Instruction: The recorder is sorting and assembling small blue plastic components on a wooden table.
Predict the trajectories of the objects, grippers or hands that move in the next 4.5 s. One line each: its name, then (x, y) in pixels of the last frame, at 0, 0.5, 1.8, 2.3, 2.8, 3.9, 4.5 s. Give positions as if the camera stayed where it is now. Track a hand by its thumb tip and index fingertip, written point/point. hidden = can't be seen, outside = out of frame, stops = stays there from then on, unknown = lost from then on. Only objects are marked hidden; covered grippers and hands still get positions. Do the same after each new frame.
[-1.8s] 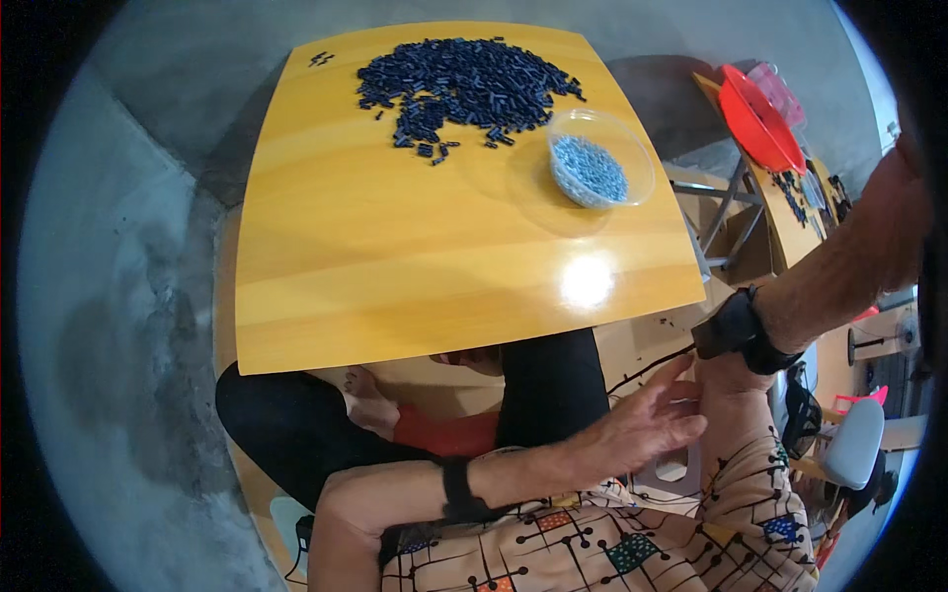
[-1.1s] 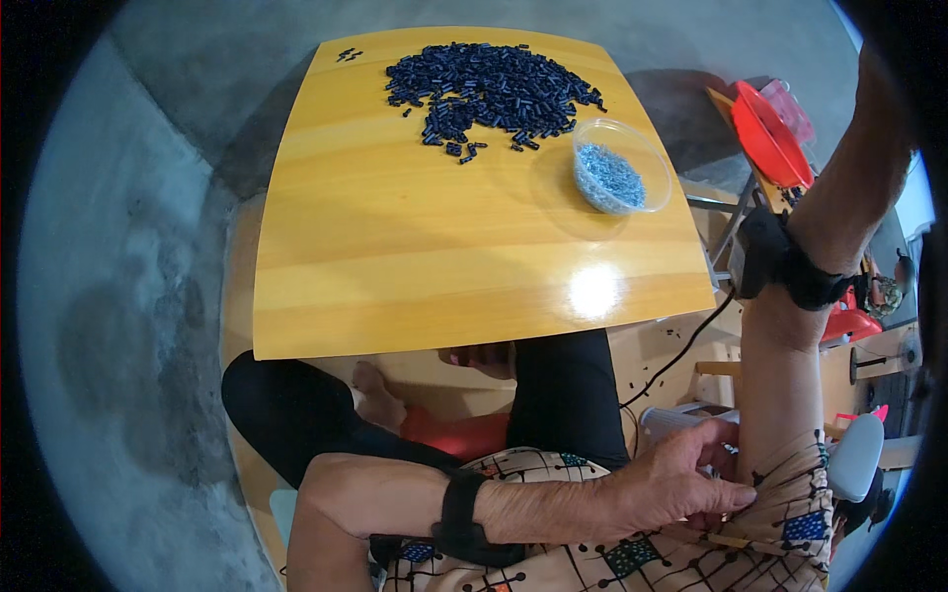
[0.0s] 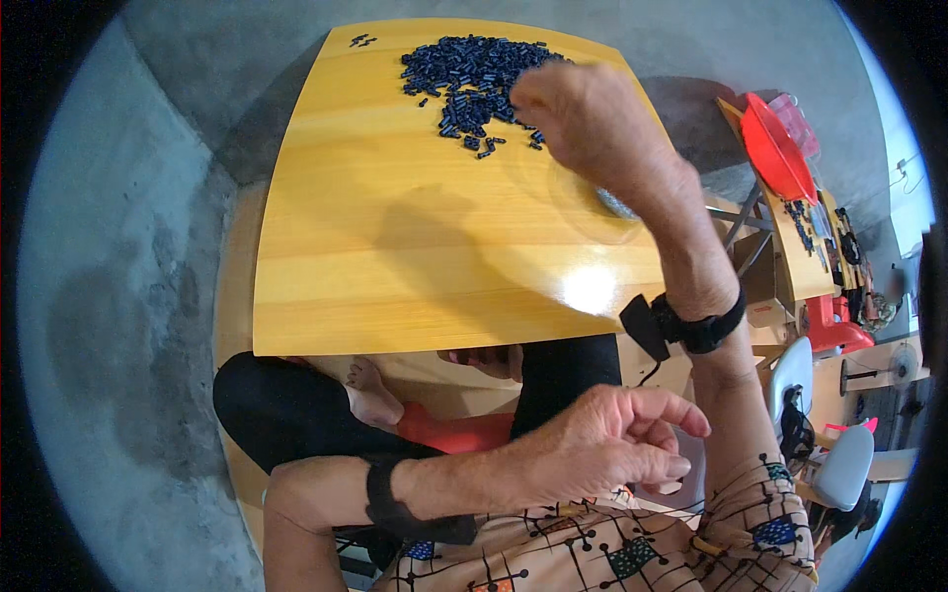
dark blue plastic plug piece: (535, 145) (533, 145) (487, 217) (480, 219) (481, 216) hidden hidden
left hand: (683, 463)/(698, 438) (565, 316)/(574, 302) (482, 222)/(487, 213) (466, 215)/(475, 207) (469, 210)/(479, 202) (472, 216)/(467, 205) (478, 195)/(484, 201)
right hand: (533, 102)/(536, 104) (554, 155)/(546, 148) (497, 226)/(492, 193) (638, 148)/(636, 137) (612, 177)/(609, 170) (501, 139)/(489, 128) (504, 198)/(496, 186)

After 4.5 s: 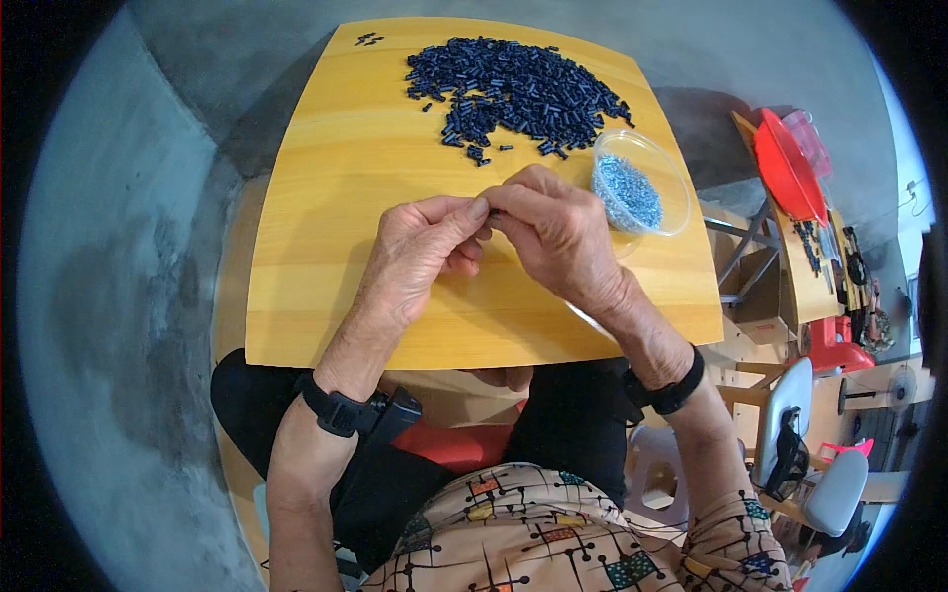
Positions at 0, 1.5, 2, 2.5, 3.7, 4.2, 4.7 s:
dark blue plastic sleeve piece: hidden (508, 244) (533, 257) (504, 264) (488, 269) stops
small silvery metal spring: hidden hidden (616, 221) (558, 247) (518, 272) (512, 274) (535, 264)
left hand: (482, 209)/(489, 215) (485, 234)/(504, 223) (509, 249)/(532, 236) (493, 252)/(508, 237) (488, 276)/(489, 248) (468, 261)/(487, 249) (474, 258)/(489, 246)
right hand: (509, 213)/(502, 201) (650, 182)/(645, 164) (633, 213)/(615, 209) (575, 238)/(550, 229) (528, 266)/(510, 249) (526, 271)/(510, 254) (548, 265)/(536, 244)

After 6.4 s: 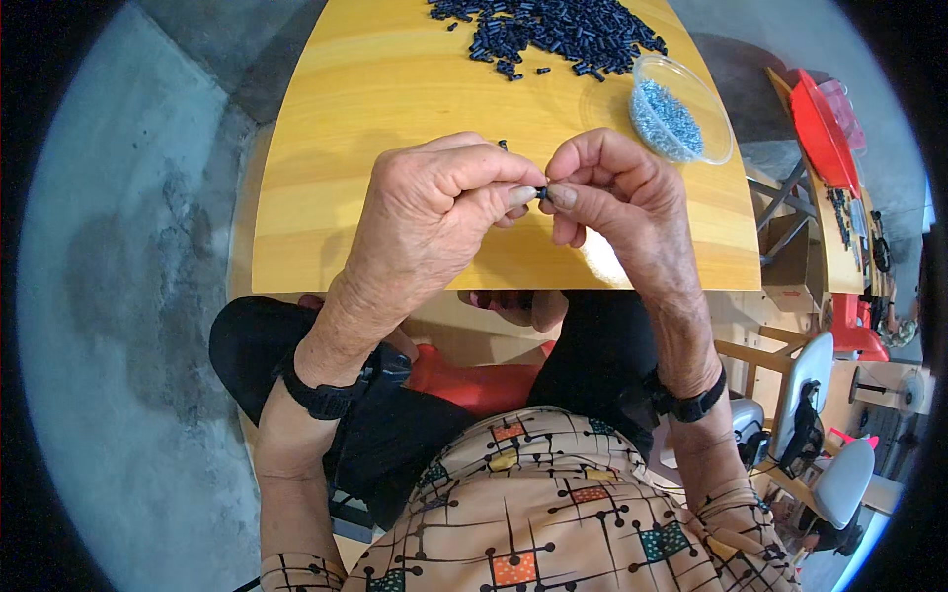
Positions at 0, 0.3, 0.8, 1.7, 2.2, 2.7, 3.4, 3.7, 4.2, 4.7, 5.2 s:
dark blue plastic sleeve piece: (541, 192) (545, 189) (550, 197) (535, 175) (535, 178) (531, 189) (525, 183) (486, 164) (434, 162) (441, 143) (463, 145)
small silvery metal spring: (548, 192) hidden hidden (539, 175) (538, 178) (522, 173) (500, 168) (489, 165) (437, 161) (443, 143) (465, 145)
left hand: (516, 194)/(529, 184) (525, 188)/(537, 182) (532, 197)/(541, 187) (517, 170)/(530, 159) (520, 172)/(532, 162) (522, 181)/(531, 171) (513, 180)/(521, 170) (474, 165)/(487, 156) (417, 164)/(432, 150) (423, 144)/(444, 137) (443, 144)/(463, 135)
right hand: (556, 191)/(554, 177) (555, 185)/(555, 170) (560, 190)/(555, 169) (551, 175)/(524, 158) (546, 177)/(524, 160) (540, 182)/(523, 168) (533, 181)/(515, 168) (524, 161)/(507, 145) (514, 140)/(517, 128) (527, 149)/(526, 136) (533, 146)/(530, 135)

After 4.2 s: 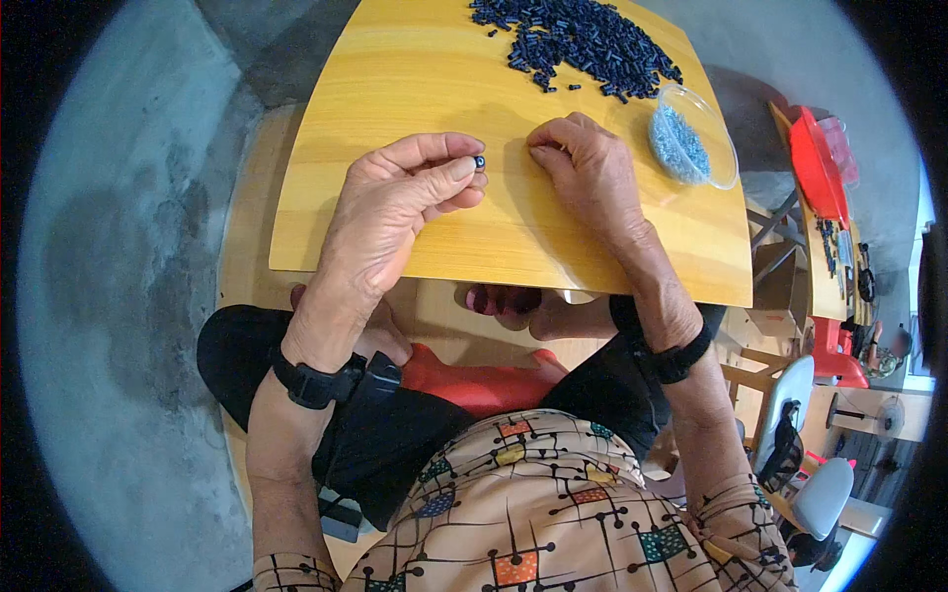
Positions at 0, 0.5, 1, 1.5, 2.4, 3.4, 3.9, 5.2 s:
dark blue plastic plug piece: (551, 151) (554, 153) (558, 154) (536, 169) (540, 193) (592, 220) (586, 222) (595, 243)
dark blue plastic sleeve piece: (478, 161) (487, 145) (510, 149) (518, 165) (523, 189) (577, 214) (569, 211) (582, 224)
small silvery metal spring: (481, 161) (489, 145) (512, 149) hidden hidden hidden hidden hidden
left hand: (464, 161)/(476, 150) (472, 143)/(488, 139) (494, 145)/(510, 140) (503, 165)/(515, 157) (507, 191)/(518, 177) (561, 211)/(574, 196) (555, 207)/(562, 195) (574, 218)/(551, 133)
right hand: (542, 152)/(545, 142) (553, 162)/(554, 150) (565, 160)/(562, 149) (551, 177)/(543, 162) (559, 194)/(546, 189) (606, 211)/(593, 214) (603, 214)/(584, 211) (609, 241)/(557, 188)

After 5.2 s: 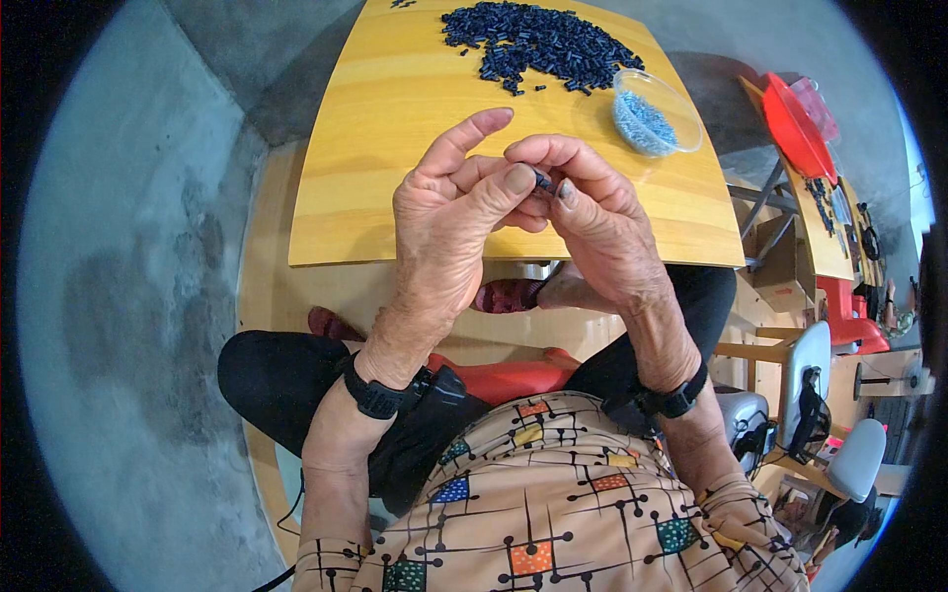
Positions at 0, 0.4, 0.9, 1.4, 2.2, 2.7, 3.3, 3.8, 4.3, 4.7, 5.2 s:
dark blue plastic plug piece: (548, 186) (547, 184) (540, 194) (541, 186) (547, 199) (557, 221) (550, 221) (560, 219) (554, 216) (530, 188) (539, 198)
dark blue plastic sleeve piece: (539, 178) (536, 174) (534, 186) (534, 178) (537, 186) (549, 196) (543, 194) (554, 199) (547, 197) (513, 170) (524, 181)
left hand: (527, 168)/(507, 115) (509, 164)/(527, 170) (513, 164)/(532, 182) (510, 164)/(531, 179) (513, 166)/(534, 182) (542, 198)/(554, 198) (534, 193)/(547, 203) (541, 202)/(559, 206) (532, 196)/(552, 206) (506, 167)/(528, 182) (526, 189)/(537, 192)
right hand: (559, 182)/(514, 153) (560, 185)/(526, 157) (547, 192)/(518, 155) (545, 185)/(510, 148) (559, 207)/(518, 143) (550, 248)/(518, 179) (534, 250)/(509, 174) (536, 250)/(520, 192) (534, 252)/(513, 180) (539, 211)/(537, 192) (545, 204)/(532, 205)

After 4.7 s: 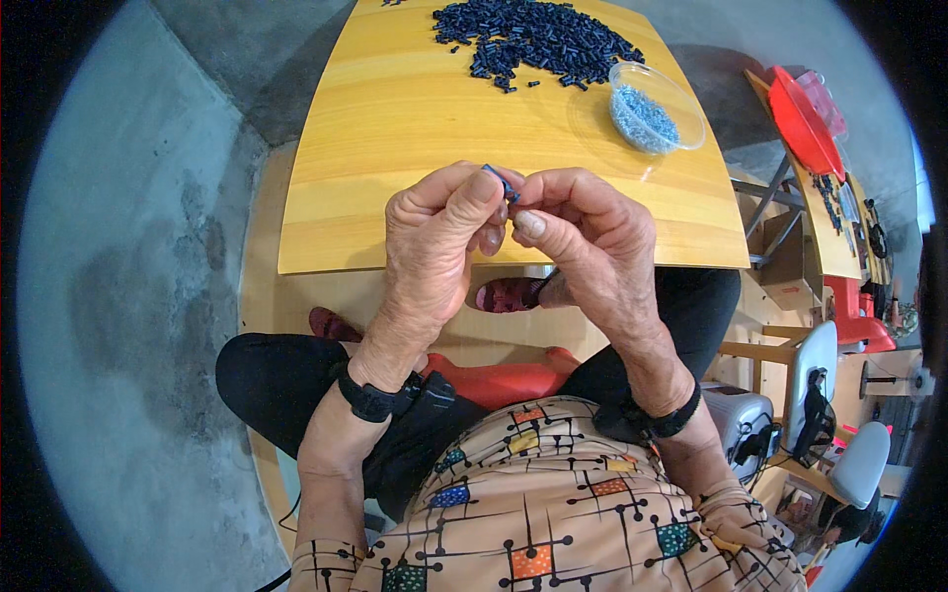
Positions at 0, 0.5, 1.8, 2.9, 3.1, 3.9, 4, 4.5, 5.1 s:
dark blue plastic plug piece: (512, 195) (522, 206) (549, 255) (568, 237) (558, 234) (543, 228) (546, 234) (551, 264) (555, 255)
dark blue plastic sleeve piece: (495, 176) (506, 188) (540, 238) (561, 219) (546, 207) (533, 208) (536, 214) (541, 244) (548, 239)
left hand: (485, 175)/(511, 189) (506, 197)/(521, 199) (519, 234)/(544, 260) (533, 227)/(558, 233) (517, 203)/(550, 213) (517, 216)/(538, 204) (513, 221)/(530, 203) (516, 240)/(518, 212) (528, 244)/(541, 232)
right hand: (523, 220)/(522, 198) (529, 212)/(516, 212) (527, 272)/(502, 226) (568, 259)/(508, 225) (563, 248)/(487, 197) (554, 250)/(473, 232) (560, 264)/(473, 241) (553, 303)/(472, 265) (554, 297)/(487, 261)

